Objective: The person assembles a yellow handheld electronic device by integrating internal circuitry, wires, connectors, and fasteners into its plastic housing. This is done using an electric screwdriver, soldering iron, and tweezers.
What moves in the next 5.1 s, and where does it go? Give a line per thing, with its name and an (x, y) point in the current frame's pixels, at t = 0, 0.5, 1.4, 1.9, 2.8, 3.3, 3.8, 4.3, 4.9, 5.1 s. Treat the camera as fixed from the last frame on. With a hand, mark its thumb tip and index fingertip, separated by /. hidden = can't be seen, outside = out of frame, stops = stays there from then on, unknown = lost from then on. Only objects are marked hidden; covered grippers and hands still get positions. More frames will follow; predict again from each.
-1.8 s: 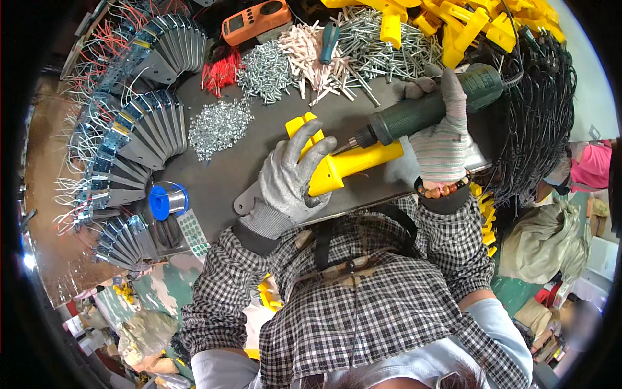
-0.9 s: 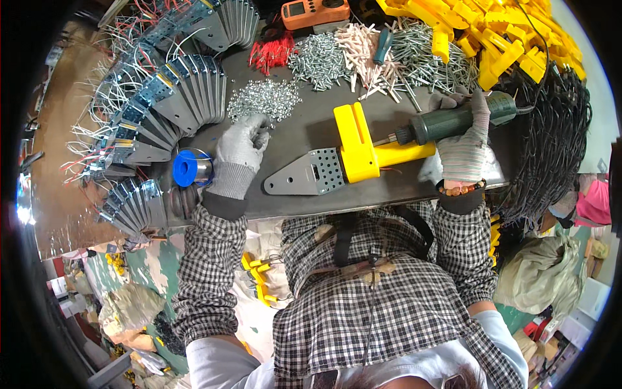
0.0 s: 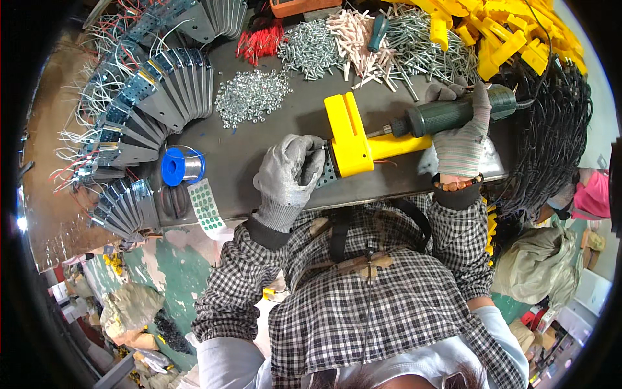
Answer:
dark green electric screwdriver: (445, 115) (446, 117) (448, 119) (448, 116) (460, 140) (461, 142) stops
left hand: (316, 155)/(315, 144) (317, 155)/(317, 145) (344, 179)/(320, 147) (338, 176)/(324, 145) (298, 158)/(297, 151) (327, 173)/(320, 169) stops
right hand: (477, 87)/(466, 86) (483, 90)/(469, 92) (482, 92)/(470, 91) (479, 90)/(464, 81) (495, 119)/(475, 106) (499, 120)/(478, 109) (493, 119)/(476, 113) (492, 119)/(474, 112) stops

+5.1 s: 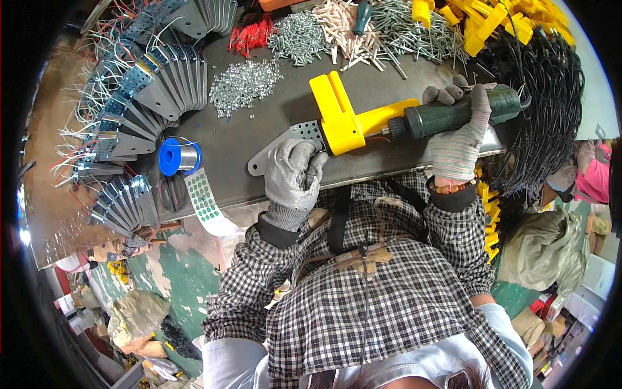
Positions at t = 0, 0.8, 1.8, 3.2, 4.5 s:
yellow plastic housing with metal blade: (342, 128) (342, 128) (342, 127) (320, 129) (342, 120)
dark green electric screwdriver: (449, 116) (448, 116) (458, 115) (464, 52) (464, 52)
left hand: (319, 158)/(312, 151) (320, 156)/(309, 156) (332, 155)/(319, 147) (243, 113)/(252, 103) (442, 194)/(443, 151)
right hand: (481, 90)/(460, 82) (479, 90)/(466, 91) (496, 101)/(470, 80) (496, 109)/(499, 110) (522, 66)/(498, 36)

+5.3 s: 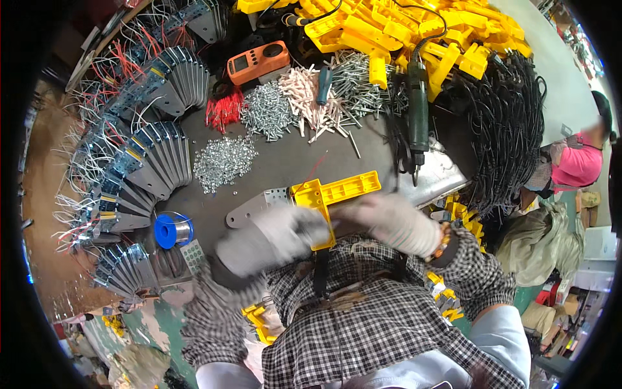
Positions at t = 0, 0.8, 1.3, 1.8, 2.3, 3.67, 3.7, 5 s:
black power cord: (355, 212) (360, 191) (360, 197) (359, 191) (352, 196) (380, 196) (383, 191) (380, 178)
white insulating sleeve: hidden hidden (310, 170) (292, 177) (294, 186) (347, 184) (353, 177) (346, 157)
left hand: (318, 232)/(311, 228) (307, 125)/(311, 115) (298, 169)/(312, 161) (294, 181)/(292, 169) (299, 190)/(297, 180) (319, 137)/(324, 129) (321, 137)/(323, 132) (292, 192)/(291, 177)
right hand: (353, 231)/(340, 210) (354, 178)/(353, 180) (341, 181)/(337, 183) (336, 185)/(333, 179) (330, 194)/(332, 187) (355, 202)/(358, 198) (359, 198)/(362, 195) (352, 176)/(359, 169)

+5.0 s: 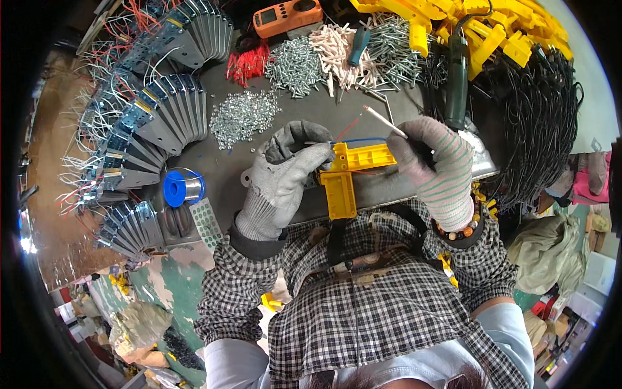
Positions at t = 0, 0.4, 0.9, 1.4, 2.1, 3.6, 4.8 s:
black power cord: (420, 151) (386, 158) (369, 163) (373, 178) (372, 206) (439, 122) (364, 133)
white insulating sleeve: (385, 122) (354, 140) (338, 145) hidden hidden (444, 113) (348, 130)
white insulating sleeve: (319, 145) (323, 148) (335, 149) hidden hidden (439, 105) hidden
left hand: (320, 153)/(320, 136) (350, 154)/(339, 126) (337, 151)/(347, 139) (354, 181)/(358, 172) (348, 212)/(349, 198) (360, 149)/(366, 144) (304, 151)/(299, 144)
right hand: (390, 143)/(398, 137) (368, 158)/(372, 145) (367, 168)/(369, 153) (381, 174)/(380, 162) (380, 203)/(376, 195) (396, 121)/(395, 117) (349, 150)/(339, 136)

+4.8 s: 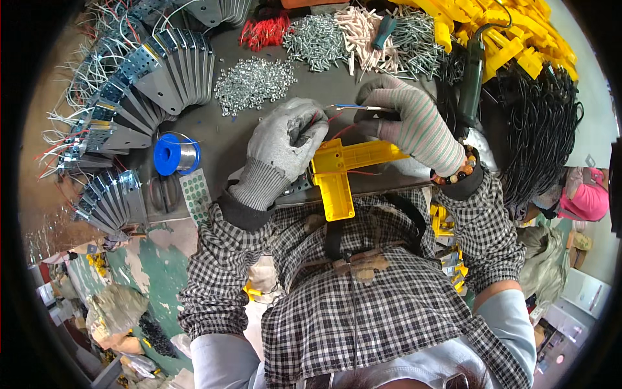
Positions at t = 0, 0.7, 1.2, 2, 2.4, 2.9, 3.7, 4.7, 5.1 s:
black power cord: (387, 114) (376, 139) (361, 141) (380, 168) (378, 166) (381, 168) (383, 167) (383, 150) (358, 151)
white insulating sleeve: (370, 108) hidden hidden hidden hidden hidden hidden (363, 124) hidden
left hand: (320, 126)/(314, 118) (314, 123)/(316, 123) (310, 132)/(319, 127) (336, 142)/(334, 135) (334, 136)/(333, 128) (336, 132)/(339, 128) (348, 139)/(344, 133) (348, 129)/(345, 119) (319, 124)/(320, 124)
right hand: (368, 129)/(360, 113) (373, 135)/(369, 124) (347, 136)/(337, 119) (349, 136)/(349, 137) (358, 144)/(353, 129) (352, 135)/(356, 122) (361, 140)/(364, 126) (364, 129)/(364, 120) (351, 156)/(355, 140)

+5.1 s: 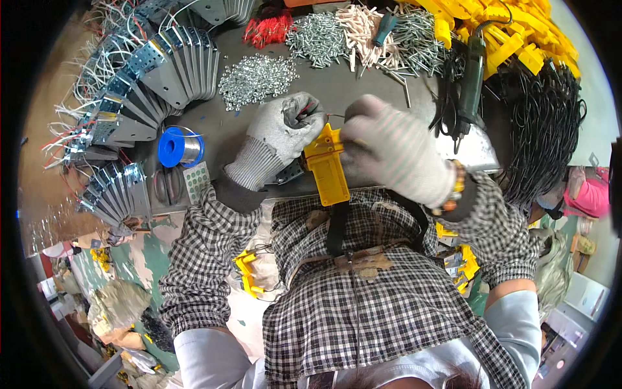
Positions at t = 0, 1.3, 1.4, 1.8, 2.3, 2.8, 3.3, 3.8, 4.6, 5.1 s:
black power cord: (358, 144) (374, 151) (375, 150) (373, 156) (388, 134) (377, 133) (373, 149) (390, 158) (393, 155) (382, 136)
left hand: (321, 118)/(321, 118) (301, 125)/(312, 109) (312, 129)/(321, 118) (328, 140)/(335, 126) (334, 144)/(335, 138) (330, 146)/(339, 132) (330, 153)/(334, 141) (337, 140)/(335, 137) (341, 135)/(341, 130) (345, 133)/(344, 132)
right hand: (351, 149)/(355, 132) (379, 157)/(371, 142) (378, 157)/(371, 142) (375, 161)/(367, 145) (370, 141)/(360, 117) (354, 142)/(347, 126) (348, 158)/(343, 141) (358, 138)/(361, 142) (363, 134)/(363, 143) (364, 138)/(367, 132)

